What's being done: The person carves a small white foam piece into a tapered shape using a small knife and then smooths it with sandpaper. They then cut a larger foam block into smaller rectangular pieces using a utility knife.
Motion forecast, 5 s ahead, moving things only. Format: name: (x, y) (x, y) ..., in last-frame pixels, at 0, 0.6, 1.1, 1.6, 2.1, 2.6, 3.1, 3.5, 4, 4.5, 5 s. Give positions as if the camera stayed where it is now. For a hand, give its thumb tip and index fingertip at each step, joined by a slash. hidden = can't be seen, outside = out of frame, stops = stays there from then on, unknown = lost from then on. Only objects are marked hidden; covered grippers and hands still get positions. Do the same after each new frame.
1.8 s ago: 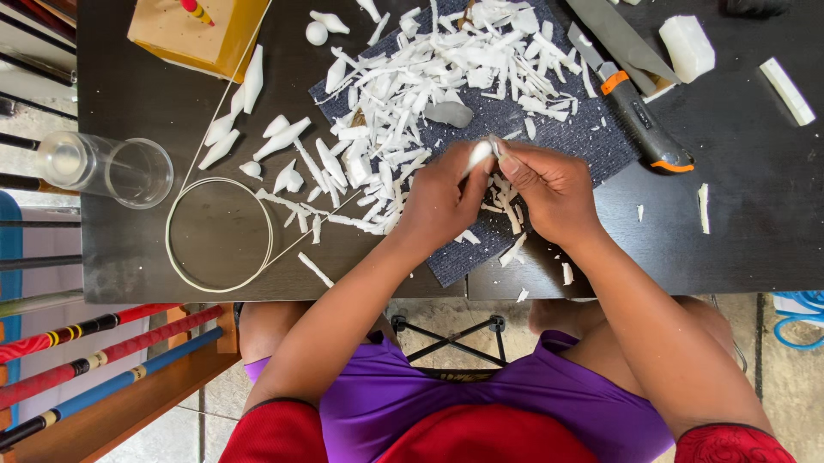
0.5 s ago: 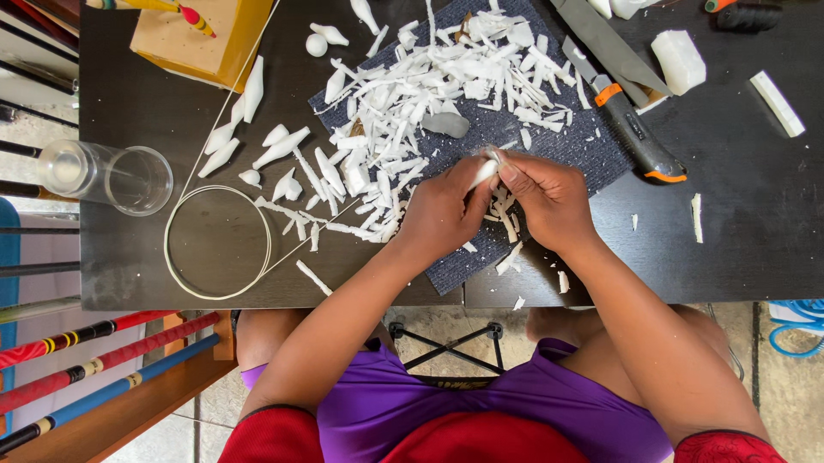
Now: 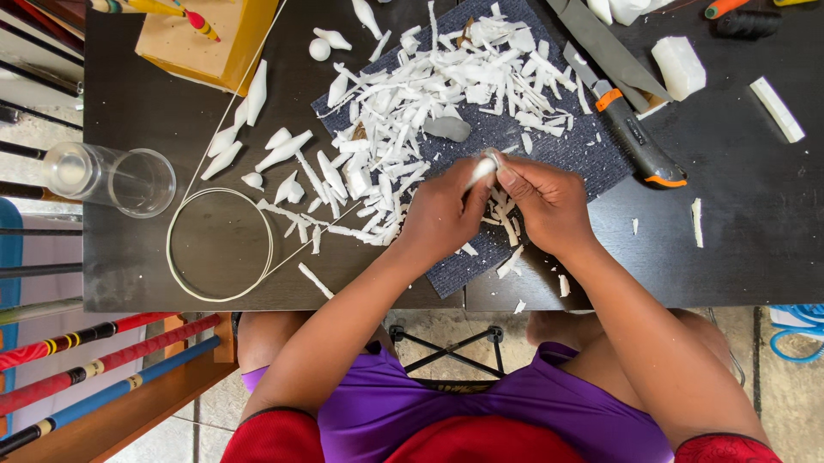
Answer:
small tapered white foam piece: (483, 168) (480, 165) (482, 166) (487, 172) (480, 170) (476, 167) (473, 155) stops
left hand: (489, 175)/(491, 170) (480, 171)/(489, 162) (483, 174)/(496, 158) (496, 190)/(486, 168) (491, 179)/(476, 156) (490, 177)/(481, 148) (477, 163)/(483, 149) (481, 173)/(474, 157) (483, 175)/(475, 161) stops
right hand: (504, 170)/(491, 161) (507, 168)/(496, 152) (516, 166)/(501, 148) (513, 168)/(501, 150) (512, 169)/(500, 158) (505, 169)/(493, 160) (506, 171)/(499, 155) (509, 169)/(501, 145) (501, 170)/(490, 152) stops

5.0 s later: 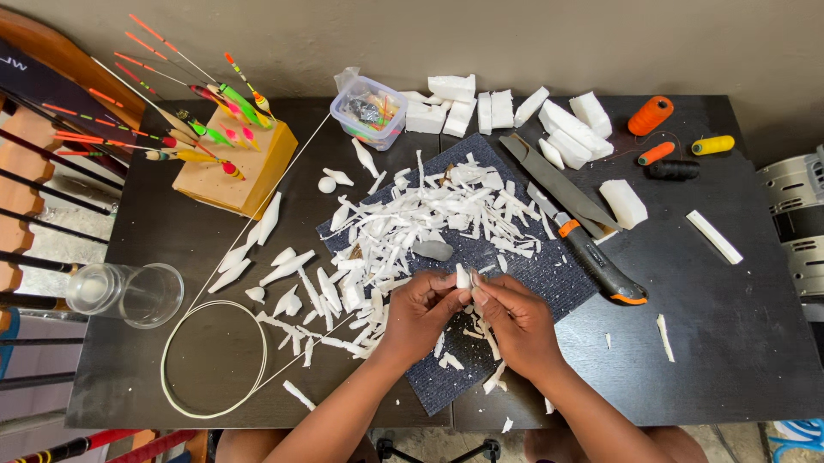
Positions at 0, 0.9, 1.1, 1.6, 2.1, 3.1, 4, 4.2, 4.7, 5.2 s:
left hand: (462, 291)/(453, 281) (468, 297)/(462, 281) (464, 290)/(457, 272) (470, 295)/(460, 271) (459, 287)/(457, 263) (466, 299)/(458, 285) (467, 292)/(458, 284) (465, 290)/(458, 282) (464, 289)/(461, 279) (462, 290)/(458, 272)
right hand: (480, 293)/(468, 279) (488, 286)/(478, 282) (496, 282)/(483, 279) (491, 292)/(484, 279) (487, 299)/(481, 282) (478, 296)/(476, 288) stops

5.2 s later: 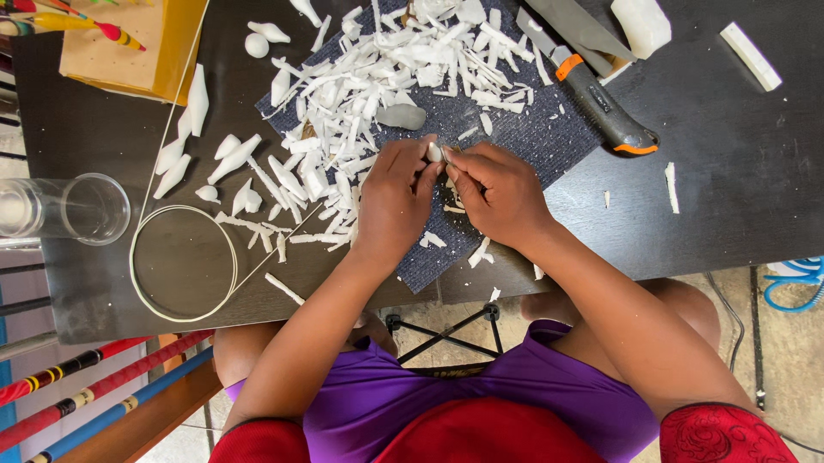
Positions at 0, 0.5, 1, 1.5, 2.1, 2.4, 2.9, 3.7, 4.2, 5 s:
small tapered white foam piece: (434, 152) (433, 154) (438, 158) (436, 156) (434, 157) (435, 156) (434, 153) (441, 150) (468, 175) (467, 172)
small grey and brown sandpaper scrap: (445, 153) hidden hidden hidden hidden hidden hidden (480, 134) (488, 137) (488, 137)
left hand: (436, 160)/(430, 139) (430, 168)/(416, 128) (435, 166)/(426, 143) (436, 167)/(424, 145) (434, 167)/(425, 148) (436, 166)/(427, 147) (435, 167)/(423, 142) (437, 166)/(431, 146) (452, 183)/(463, 161) (450, 202)/(459, 140)
right hand: (451, 166)/(443, 159) (454, 167)/(439, 154) (456, 162)/(443, 144) (460, 168)/(445, 161) (465, 169)/(442, 155) (465, 168)/(437, 154) (463, 166)/(444, 149) (487, 144)/(487, 139) (476, 182)/(470, 164) (489, 189)/(454, 214)

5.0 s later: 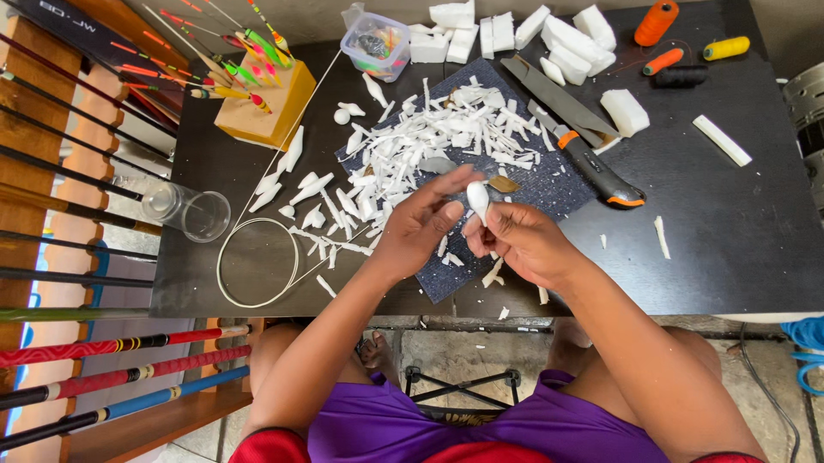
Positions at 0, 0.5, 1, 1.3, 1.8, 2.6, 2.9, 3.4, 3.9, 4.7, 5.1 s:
small tapered white foam piece: (478, 198) (452, 199) (449, 197) (437, 195) (439, 195) (440, 199) (444, 196) (446, 217) (449, 219) (446, 213) (447, 212)
small grey and brown sandpaper scrap: (503, 184) (503, 184) (503, 184) (503, 184) (503, 184) (503, 184) (503, 184) (502, 181) (500, 178) (491, 214) (492, 219)
left hand: (460, 206)/(469, 165) (451, 206)/(452, 179) (446, 194)/(450, 174) (436, 182)/(433, 163) (434, 186)/(438, 166) (427, 189)/(442, 172) (425, 188)/(439, 171) (445, 224)/(444, 208) (451, 225)/(447, 213) (445, 222)/(441, 206) (445, 223)/(439, 207)
right hand: (493, 210)/(468, 230) (463, 220)/(460, 213) (458, 227)/(461, 219) (461, 220)/(452, 216) (459, 228)/(451, 229) (457, 235)/(455, 226) (468, 221)/(465, 214) (508, 200)/(509, 176) (502, 182)/(509, 180) (491, 222)/(493, 221) (487, 231)/(497, 219)

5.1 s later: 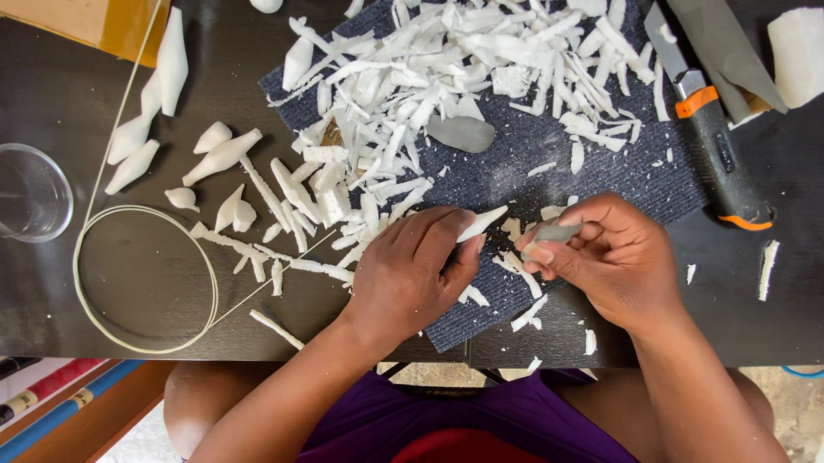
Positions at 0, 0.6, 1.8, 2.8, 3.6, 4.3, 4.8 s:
small grey and brown sandpaper scrap: (554, 234) (553, 211) (523, 204) (505, 187) (503, 193) (490, 206) (503, 202)
left hand: (475, 240)/(469, 216) (474, 234)/(466, 212) (476, 232)/(471, 220) (479, 232)/(463, 224) (479, 231)/(463, 223) (474, 234)/(459, 238) (474, 234)/(462, 236)
right hand: (540, 252)/(559, 232) (563, 213)/(549, 184) (527, 223)/(530, 200) (521, 206)/(517, 184) (519, 206)/(507, 193) (514, 218)/(496, 206) (502, 220)/(505, 206)

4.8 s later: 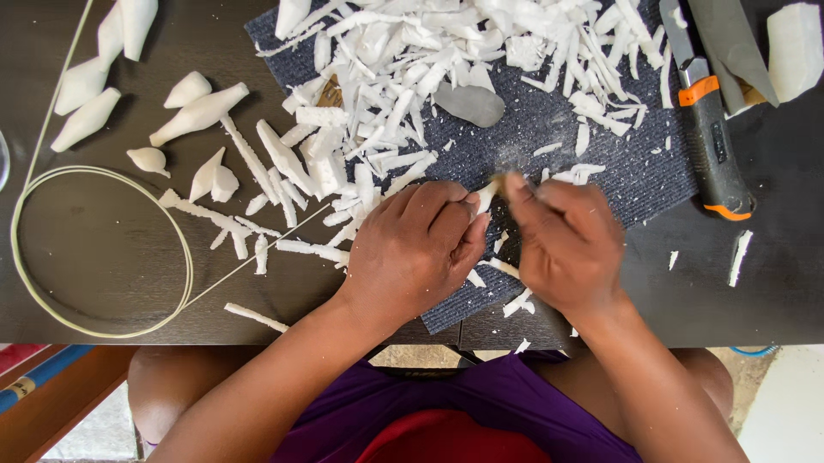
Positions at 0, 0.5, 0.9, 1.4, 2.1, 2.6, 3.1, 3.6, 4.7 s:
small tapered white foam piece: (485, 195) (494, 216) (493, 232) (500, 238) (505, 225) (542, 167) (575, 149) (592, 156) (548, 143)
left hand: (479, 212)/(467, 214) (479, 224)/(490, 199) (485, 235)/(496, 216) (489, 237)/(498, 224) (499, 241)/(497, 219) (513, 242)/(527, 212) (510, 233)/(515, 228) (508, 238)/(513, 229) (498, 206)/(508, 186)
right hand: (505, 199)/(510, 185) (528, 198)/(526, 170) (519, 195)/(511, 172) (506, 241)/(514, 235) (526, 228)/(536, 218) (543, 192)/(553, 176) (566, 170)/(577, 151) (583, 173)/(575, 166) (535, 172)/(555, 153)

